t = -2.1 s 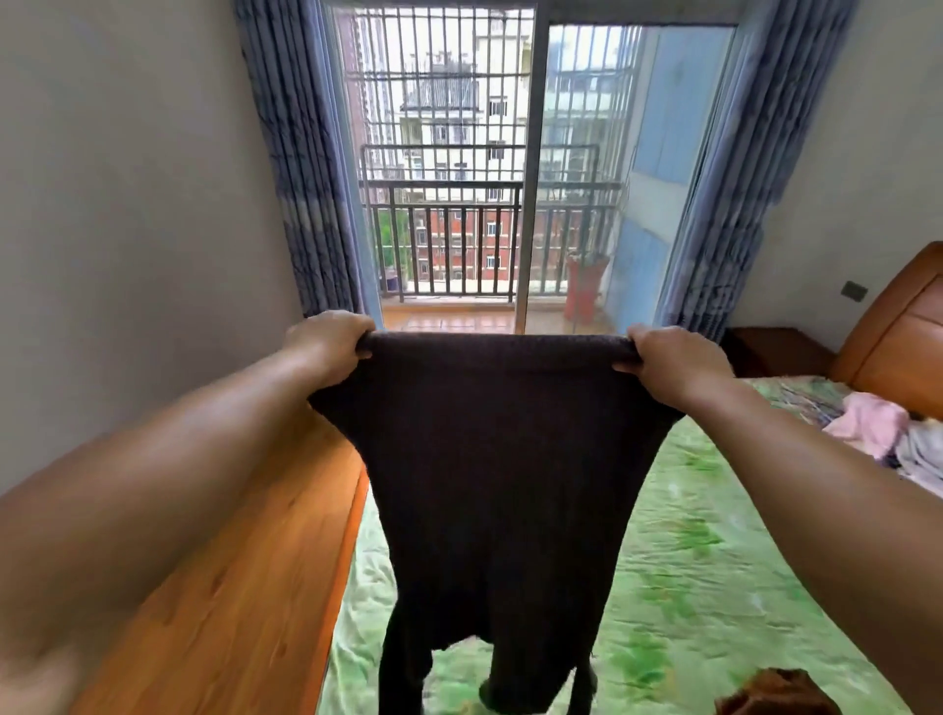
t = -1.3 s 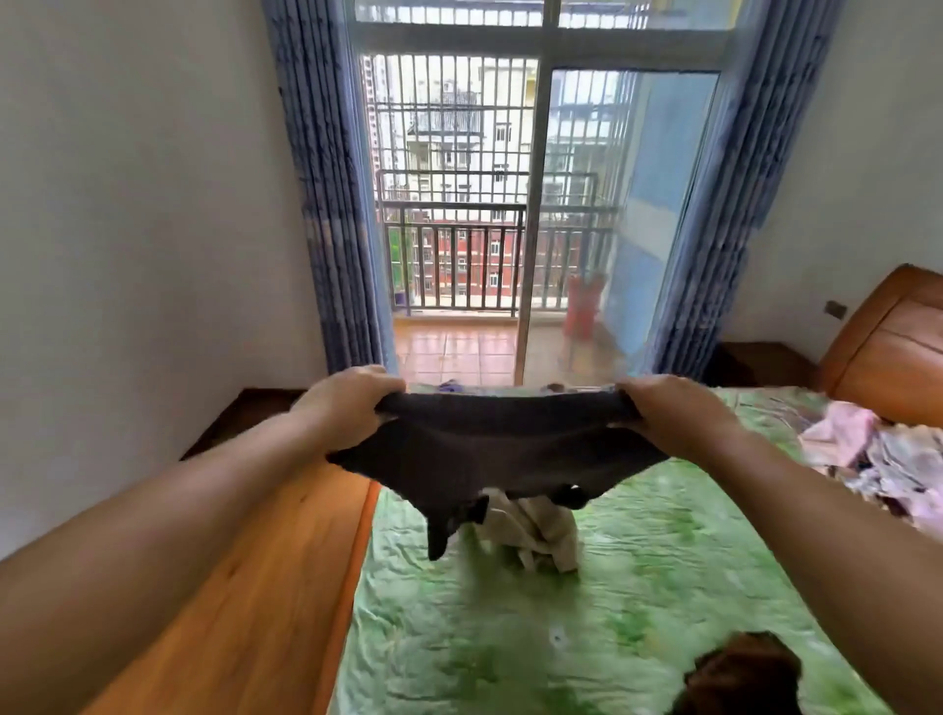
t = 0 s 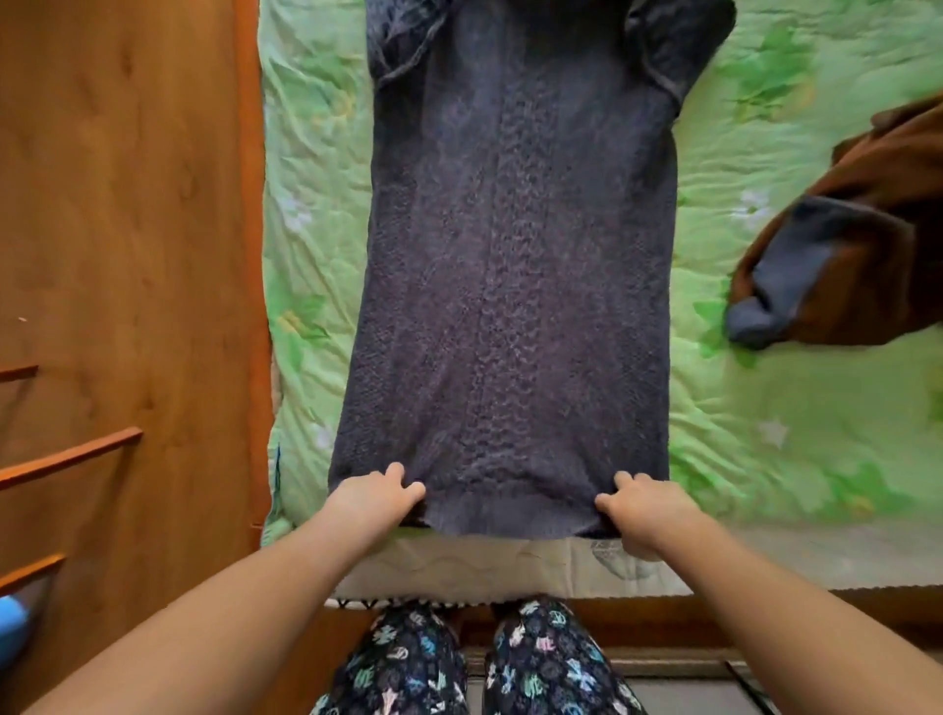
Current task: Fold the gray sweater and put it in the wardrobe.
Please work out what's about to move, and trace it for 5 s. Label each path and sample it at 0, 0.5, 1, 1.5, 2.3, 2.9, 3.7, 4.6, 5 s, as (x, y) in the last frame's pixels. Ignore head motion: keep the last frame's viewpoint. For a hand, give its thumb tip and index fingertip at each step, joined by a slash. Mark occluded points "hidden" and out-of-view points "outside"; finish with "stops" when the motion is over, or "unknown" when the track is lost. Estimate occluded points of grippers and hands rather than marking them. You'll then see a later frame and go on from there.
gray knit sweater: (513, 251) (516, 268) (526, 207) (530, 194) (531, 199) (525, 210) (517, 256) (512, 270) (521, 263)
left hand: (379, 518)/(407, 490) (448, 298)/(464, 236) (442, 127)/(459, 51) (533, 135)/(556, 86) (592, 204)/(617, 137) (637, 199)/(645, 193) (574, 248)/(585, 245) (551, 399)/(544, 369) (549, 238)/(548, 217)
right hand: (626, 527)/(608, 509) (568, 315)/(568, 252) (667, 105)/(673, 26) (689, 69)/(727, 71) (759, 88)/(771, 81) (668, 221)/(647, 198) (632, 308)/(629, 299) (571, 394)/(582, 393) (619, 265)/(634, 263)

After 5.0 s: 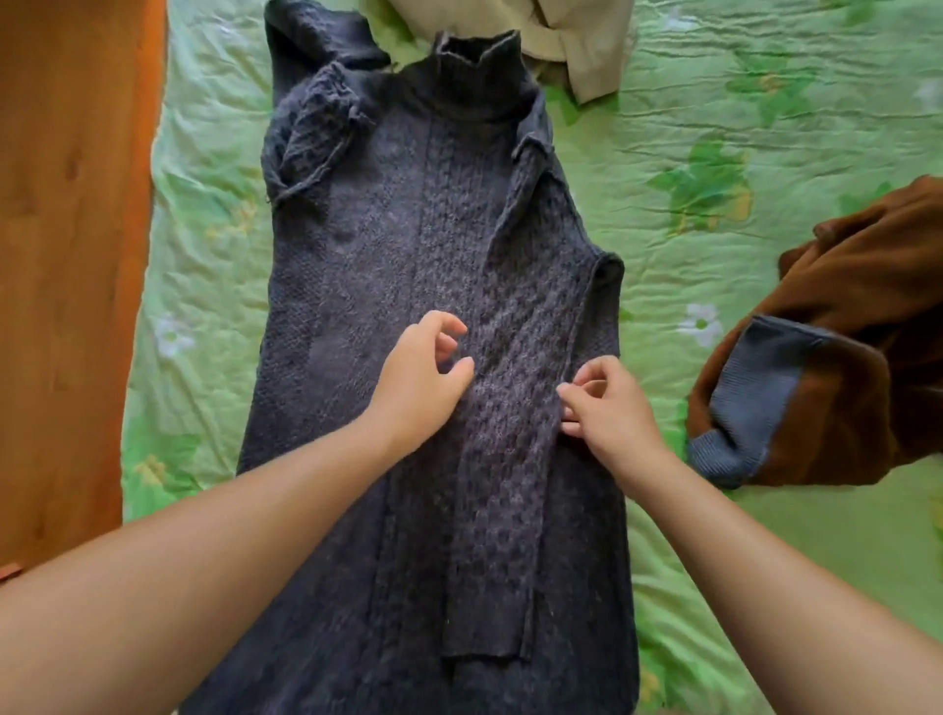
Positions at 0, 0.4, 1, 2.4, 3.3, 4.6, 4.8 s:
gray knit sweater: (439, 391) (439, 341) (452, 310) (433, 340) (432, 410) (426, 302) (431, 292)
left hand: (469, 362)/(466, 340) (541, 193)/(546, 165) (360, 139)/(345, 86) (337, 340)/(374, 316) (345, 503)/(356, 491) (279, 180)/(275, 151) (354, 177)/(340, 114)
right hand: (557, 388)/(572, 388) (592, 271)/(596, 241) (512, 216)/(526, 170) (439, 406)/(406, 396) (424, 552)/(429, 543) (342, 115)/(334, 70) (451, 156)/(460, 131)

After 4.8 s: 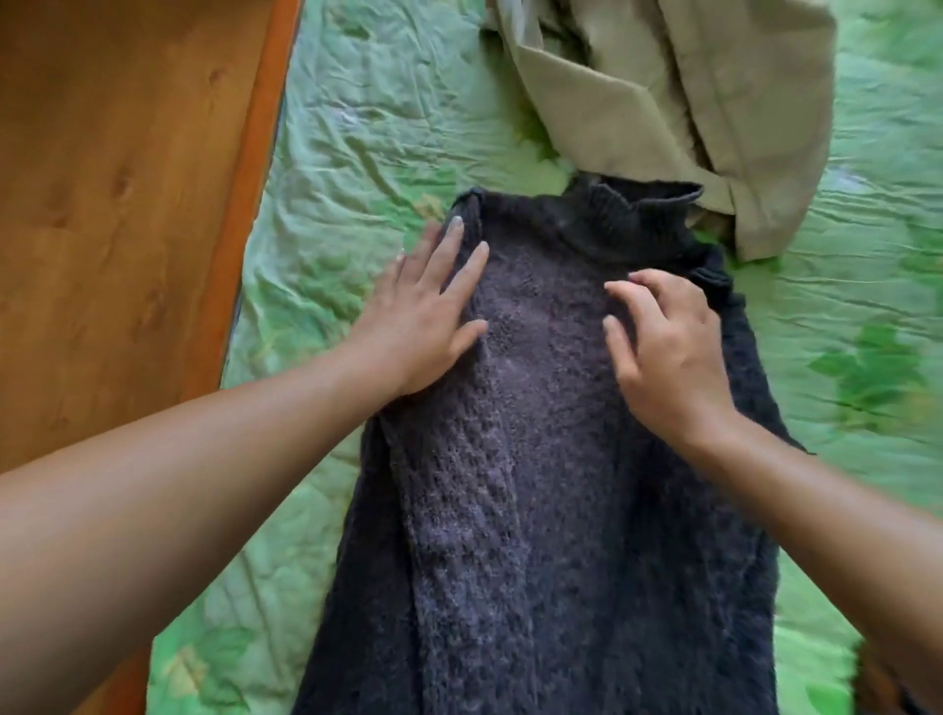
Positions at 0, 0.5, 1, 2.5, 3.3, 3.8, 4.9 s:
gray knit sweater: (560, 472) (566, 465) (568, 509) (558, 673) (546, 640) (601, 693) (558, 667)
left hand: (482, 316)/(476, 241) (475, 222)/(484, 202) (411, 288)/(446, 273) outside outside outside outside
right hand: (610, 319)/(619, 285) (720, 293)/(749, 253) (772, 385)/(756, 350) outside outside outside outside

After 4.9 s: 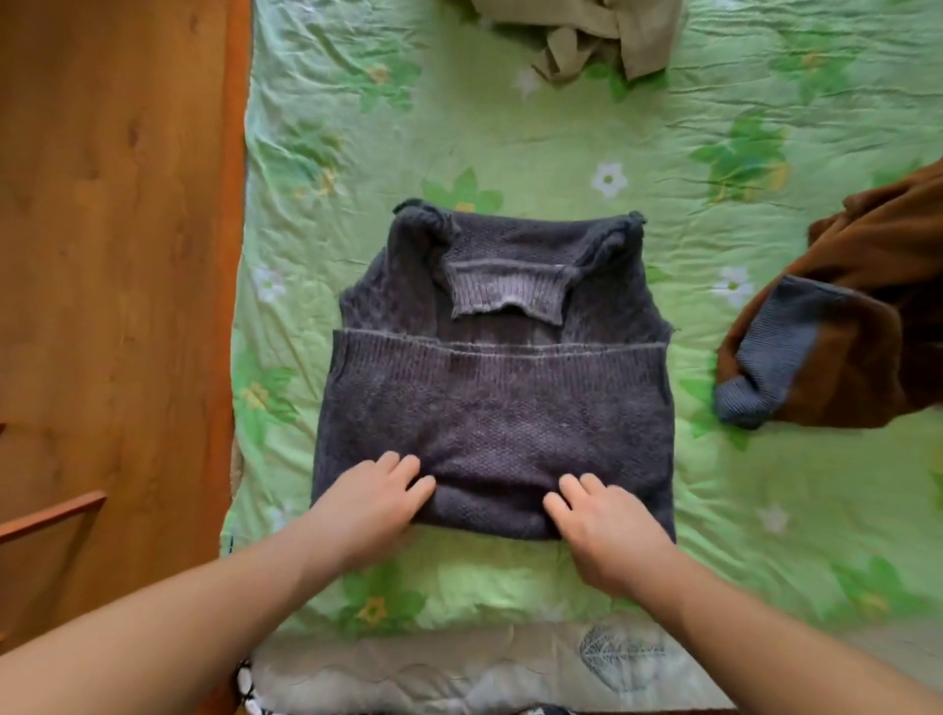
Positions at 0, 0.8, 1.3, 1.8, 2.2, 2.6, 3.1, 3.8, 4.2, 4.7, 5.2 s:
gray knit sweater: (498, 376) (499, 378) (502, 386) (505, 360) (506, 333) (504, 340) (506, 319) (507, 391) (505, 385) (503, 387) (493, 400)
left hand: (411, 535)/(412, 495) (361, 526)/(360, 511) (426, 491)/(424, 443) (424, 359)/(417, 338) (436, 388)/(433, 319) (375, 289)/(380, 282) (439, 431)/(452, 355) (460, 475)/(465, 398) (465, 349)/(448, 282) (451, 354)/(436, 296) (380, 449)/(338, 402)
right hand: (583, 553)/(570, 524) (646, 553)/(630, 534) (559, 496)/(573, 457) (603, 370)/(590, 355) (564, 406)/(572, 338) (639, 317)/(629, 303) (566, 463)/(567, 411) (552, 475)/(554, 434) (545, 363)/(563, 296) (542, 345)/(574, 282) (380, 333)/(341, 323)

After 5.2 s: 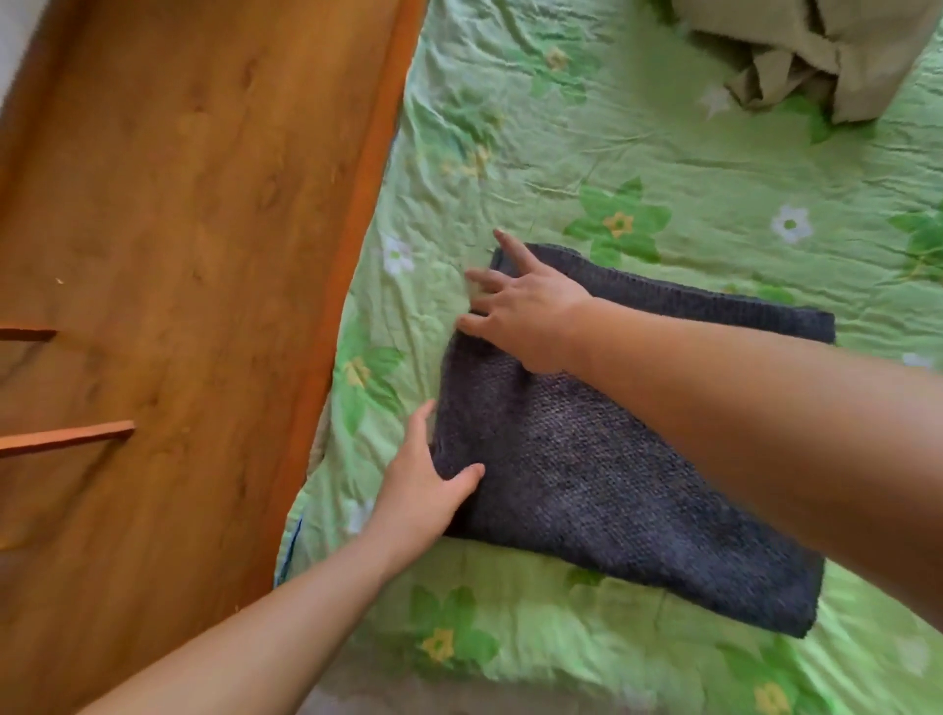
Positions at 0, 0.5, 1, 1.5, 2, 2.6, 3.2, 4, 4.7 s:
gray knit sweater: (626, 442) (687, 477) (811, 460) (800, 463) (775, 468) (722, 469) (700, 452) hidden hidden
left hand: (483, 465)/(443, 400) (581, 531)/(566, 490) (876, 585)/(820, 548) (775, 566)/(754, 473) (709, 566)/(635, 494) (575, 393)/(557, 338) (645, 455)/(644, 383) unknown
right hand: (509, 336)/(465, 316) (642, 356)/(590, 324) (883, 371)/(850, 360) (726, 370)/(713, 297) (753, 362)/(755, 314) (791, 457)/(840, 426) (700, 459)/(723, 380) unknown

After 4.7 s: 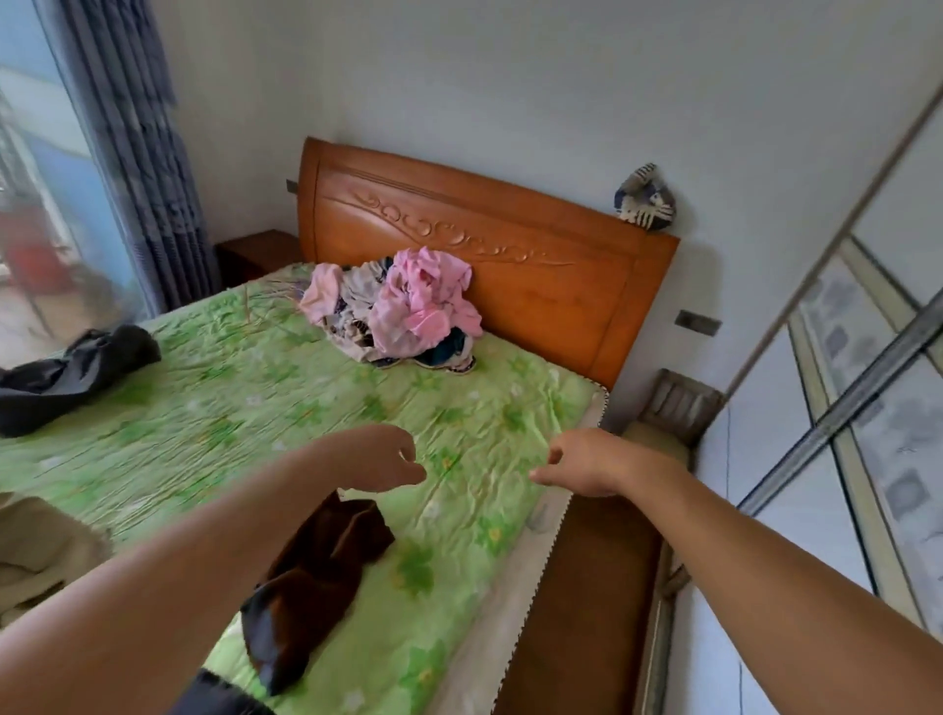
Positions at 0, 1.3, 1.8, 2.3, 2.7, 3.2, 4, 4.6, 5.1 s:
white sliding wardrobe door: (891, 486) (891, 486) (891, 486) outside outside outside outside outside outside
left hand: (428, 471)/(414, 460) (813, 388)/(803, 385) (921, 498)/(930, 504) outside/(926, 501) outside/(914, 467) outside outside outside outside
right hand: (525, 471)/(566, 483) (877, 420)/(901, 442) (937, 490)/outside outside outside outside outside outside (920, 362)/outside

